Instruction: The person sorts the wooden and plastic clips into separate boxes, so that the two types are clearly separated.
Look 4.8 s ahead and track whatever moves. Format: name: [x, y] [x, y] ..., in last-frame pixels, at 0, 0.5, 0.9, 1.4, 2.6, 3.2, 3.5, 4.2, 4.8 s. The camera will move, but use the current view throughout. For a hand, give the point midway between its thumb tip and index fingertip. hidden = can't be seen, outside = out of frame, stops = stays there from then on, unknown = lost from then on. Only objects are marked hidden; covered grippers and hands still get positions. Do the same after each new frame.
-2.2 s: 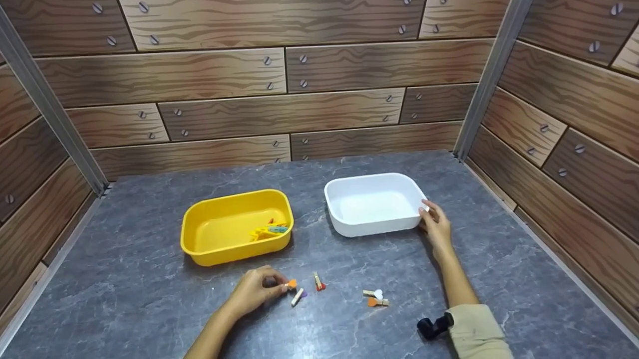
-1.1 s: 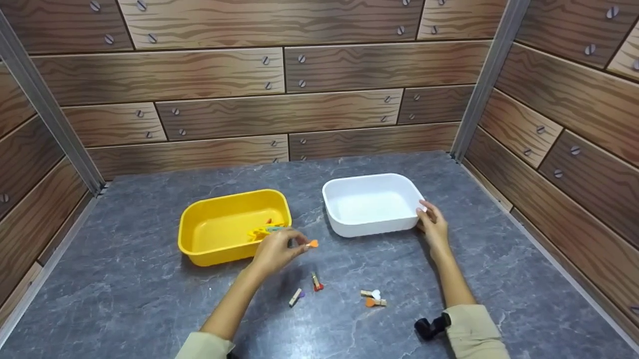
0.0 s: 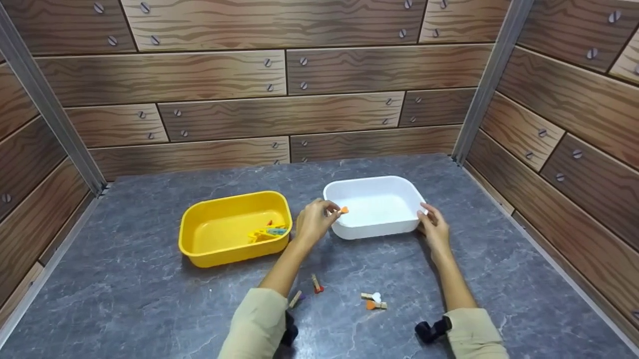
wooden clip with orange heart: [341, 211] [350, 209] [349, 211] [350, 211] [348, 223] stops
left hand: [349, 216] [358, 214] [356, 216] [356, 217] [355, 216] [348, 225] [337, 243] [304, 296] [307, 307]

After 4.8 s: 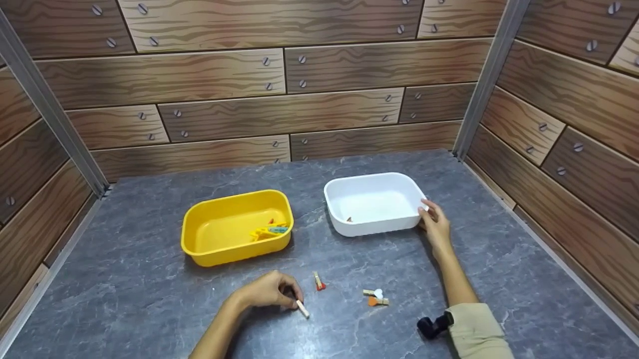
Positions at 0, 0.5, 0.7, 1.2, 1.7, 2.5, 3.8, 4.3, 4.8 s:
wooden clip with purple heart: [302, 308] [304, 301] [306, 300] [305, 289] [303, 288] [301, 286] [301, 282] [309, 265] [319, 249]
left hand: [310, 304] [314, 302] [314, 300] [314, 289] [311, 284] [310, 286] [310, 286] [318, 270] [328, 254]

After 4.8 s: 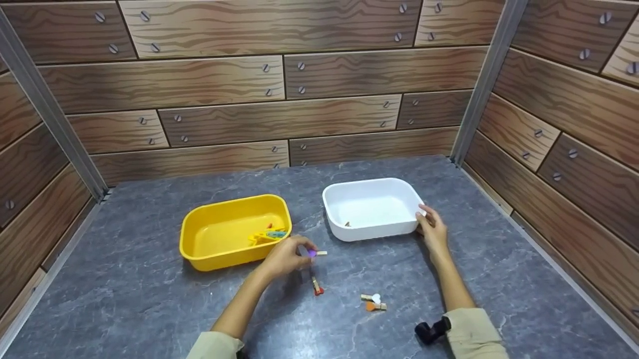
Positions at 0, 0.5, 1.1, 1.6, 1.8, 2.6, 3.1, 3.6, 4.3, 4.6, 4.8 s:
wooden clip with purple heart: [316, 253] [322, 243] [329, 228] [335, 216] [338, 214] [342, 214] [343, 214] [341, 217] hidden hidden hidden
left hand: [326, 259] [330, 249] [338, 233] [344, 221] [347, 220] [351, 220] [352, 219] [352, 219] [352, 219] [352, 218] [352, 224]

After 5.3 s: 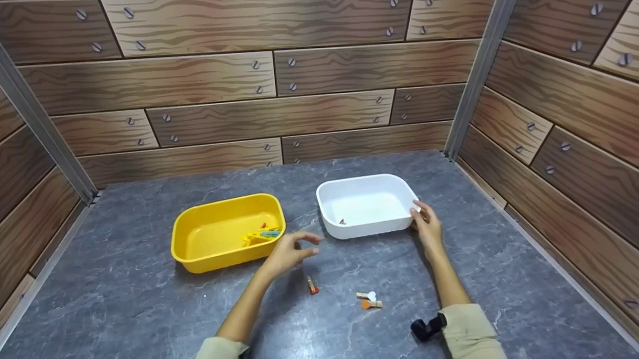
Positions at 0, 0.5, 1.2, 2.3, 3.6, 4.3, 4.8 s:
wooden clip with red heart: [312, 285] [312, 285] [313, 285] [316, 268] [323, 240] [331, 224] [339, 214]
left hand: [329, 249] [320, 279] [320, 286] [322, 268] [330, 243] [337, 226] [345, 217]

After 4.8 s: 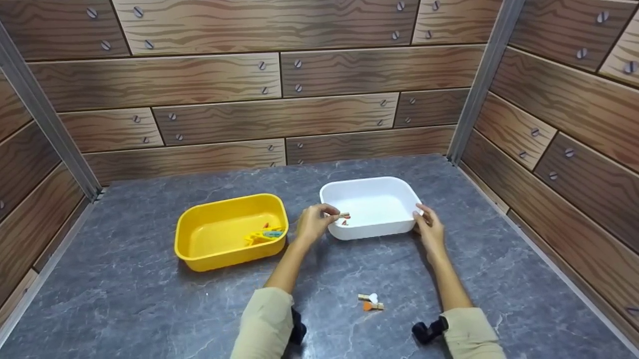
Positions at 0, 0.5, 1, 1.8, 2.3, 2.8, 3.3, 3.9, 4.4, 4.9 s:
left hand: [347, 219] [349, 218] [349, 218] [348, 219] [356, 231] [370, 282] [371, 297] [371, 299] [369, 296] [367, 289]

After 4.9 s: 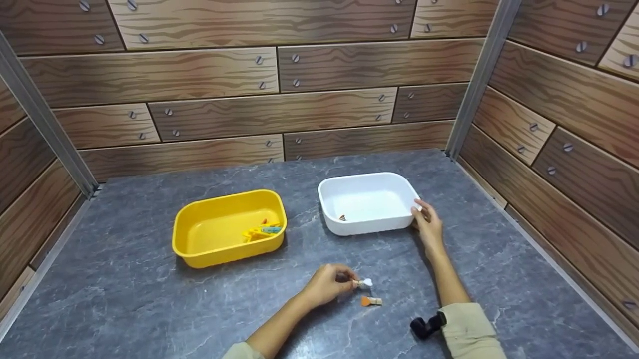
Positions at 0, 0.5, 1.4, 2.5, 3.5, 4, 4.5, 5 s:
wooden clip with white heart: [362, 283] [360, 272] [359, 243] [346, 210] [346, 211] hidden hidden hidden
left hand: [366, 285] [361, 276] [363, 246] [351, 214] stops

